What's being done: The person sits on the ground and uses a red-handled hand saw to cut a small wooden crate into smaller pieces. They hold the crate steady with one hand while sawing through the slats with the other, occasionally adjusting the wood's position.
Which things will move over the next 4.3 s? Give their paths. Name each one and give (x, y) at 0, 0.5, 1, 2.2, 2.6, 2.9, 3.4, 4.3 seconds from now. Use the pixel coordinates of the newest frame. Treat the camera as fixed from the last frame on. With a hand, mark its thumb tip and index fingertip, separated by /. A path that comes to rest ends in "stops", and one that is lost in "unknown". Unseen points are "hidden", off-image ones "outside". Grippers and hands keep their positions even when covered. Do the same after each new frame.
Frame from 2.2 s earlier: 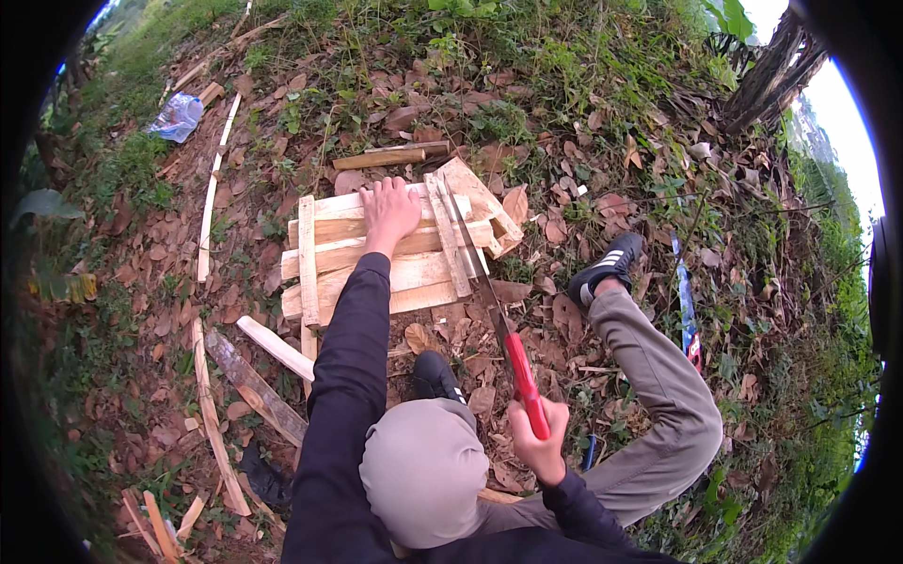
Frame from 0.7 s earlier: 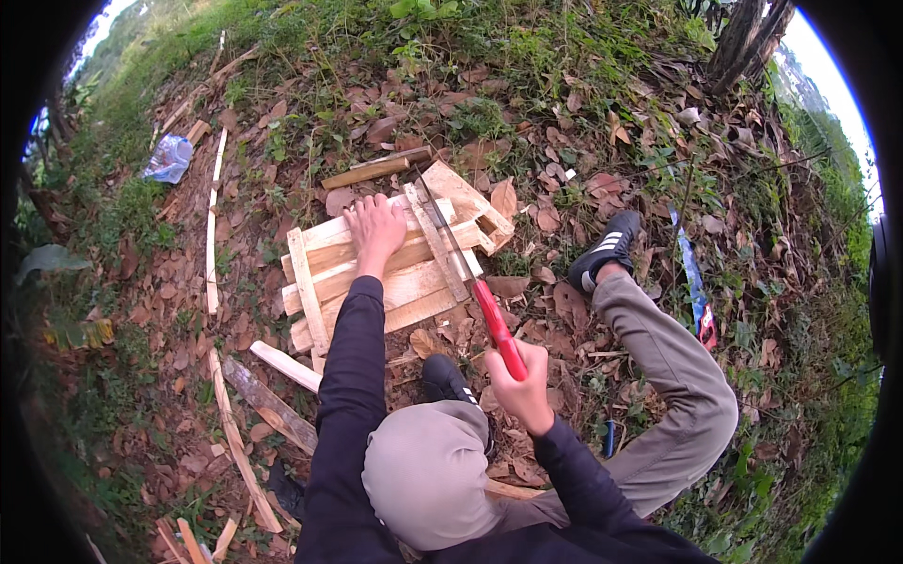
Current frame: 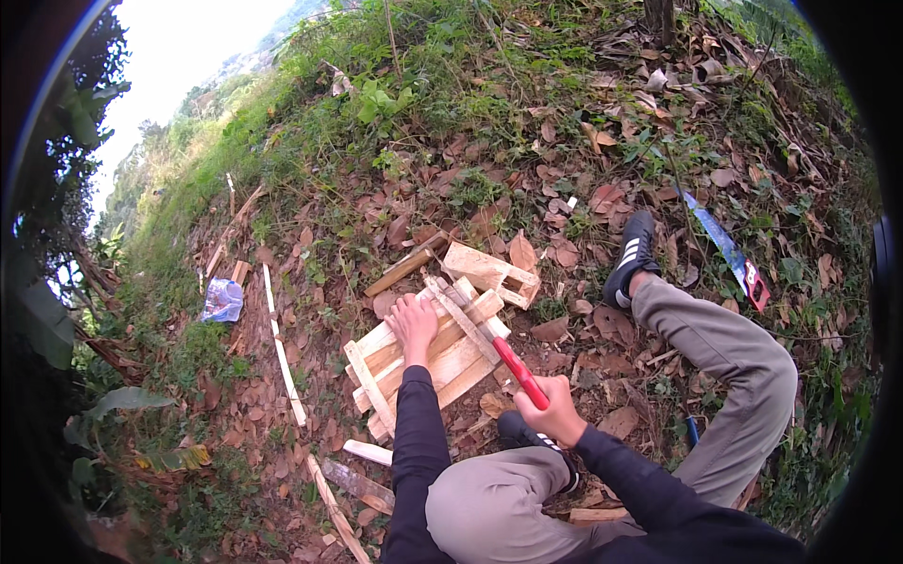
red-handled hand saw: (490, 343) (503, 371) (492, 351) (500, 364) (519, 376) (513, 359) (509, 353) (496, 343)
right hand: (525, 405)/(540, 415) (537, 433)/(551, 441) (524, 409)/(539, 418) (547, 427)/(557, 438) (554, 441)/(561, 452) (546, 417)/(557, 428) (543, 415)/(552, 424) (538, 408)/(536, 414)

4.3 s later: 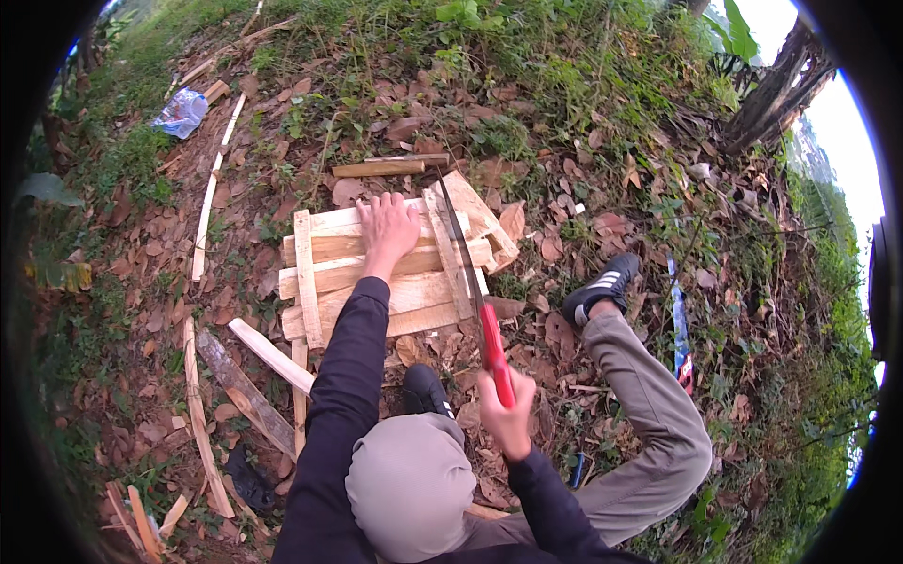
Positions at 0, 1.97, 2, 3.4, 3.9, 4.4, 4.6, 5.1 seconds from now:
red-handled hand saw: (478, 293) (483, 272) (478, 279) (484, 278) (482, 317) (468, 259) (479, 298) (473, 280)
left hand: (411, 206)/(397, 201) (415, 189)/(404, 200) stops
right hand: (489, 381)/(482, 386) (492, 341)/(495, 364) (486, 354)/(491, 376) (484, 348)/(484, 364) (488, 379)/(485, 387) (476, 352)/(479, 368) (480, 366)/(483, 381) (480, 364)/(485, 384)

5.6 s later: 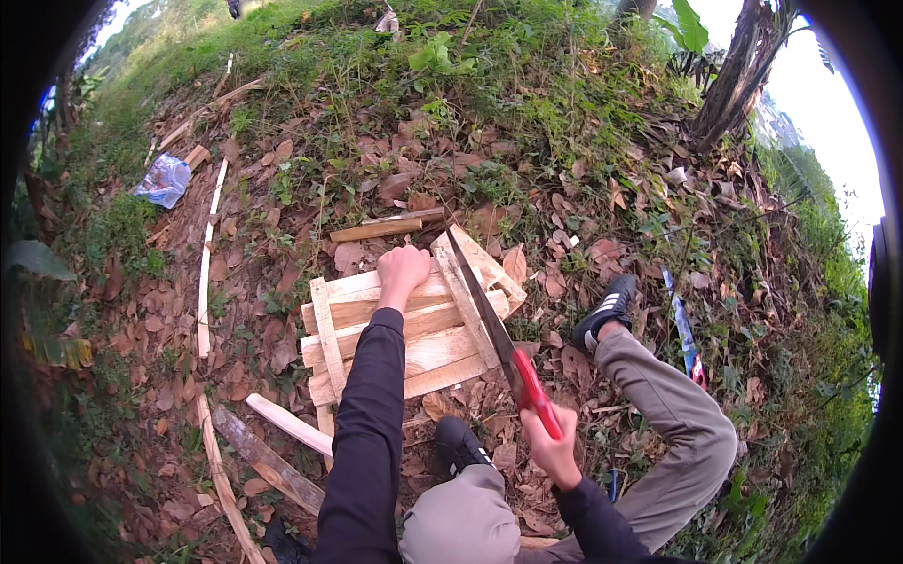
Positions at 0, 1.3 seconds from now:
red-handled hand saw: (506, 347) (513, 379)
right hand: (522, 407)/(526, 422) (530, 445)/(538, 460)

